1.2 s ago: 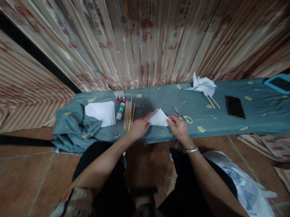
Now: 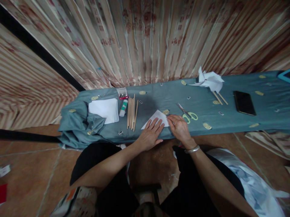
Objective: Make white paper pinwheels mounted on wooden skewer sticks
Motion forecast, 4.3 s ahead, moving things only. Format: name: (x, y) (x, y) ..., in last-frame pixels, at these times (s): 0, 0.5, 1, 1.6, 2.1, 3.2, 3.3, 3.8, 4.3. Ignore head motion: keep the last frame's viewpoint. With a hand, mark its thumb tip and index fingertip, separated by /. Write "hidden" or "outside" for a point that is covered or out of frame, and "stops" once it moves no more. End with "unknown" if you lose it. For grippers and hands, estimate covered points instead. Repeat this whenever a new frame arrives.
right hand: (168, 119)/(165, 118) (168, 119)/(165, 118) (167, 120)/(165, 118) (167, 125)/(167, 118) (184, 124)/(182, 115) (171, 130)/(165, 126) (171, 128)/(166, 123) (169, 125)/(172, 118) (177, 122)/(176, 122)

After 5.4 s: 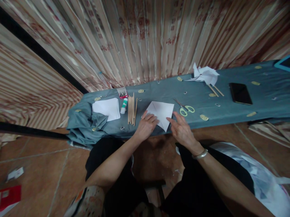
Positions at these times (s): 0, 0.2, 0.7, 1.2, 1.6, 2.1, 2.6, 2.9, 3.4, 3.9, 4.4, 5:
left hand: (157, 123)/(159, 123) (158, 127)/(160, 126) (154, 123)/(155, 123) (151, 117)/(151, 110) (161, 132)/(163, 120) (162, 132)/(162, 118) unknown
right hand: (172, 124)/(165, 119) (174, 123)/(167, 119) (170, 122)/(168, 121) (168, 117)/(169, 119) (168, 118)/(169, 119) (167, 117)/(170, 117) (168, 117)/(169, 117) (168, 117)/(169, 117) (168, 116)/(169, 115) (162, 121)/(165, 111) (178, 119)/(181, 109) (170, 127)/(163, 122)

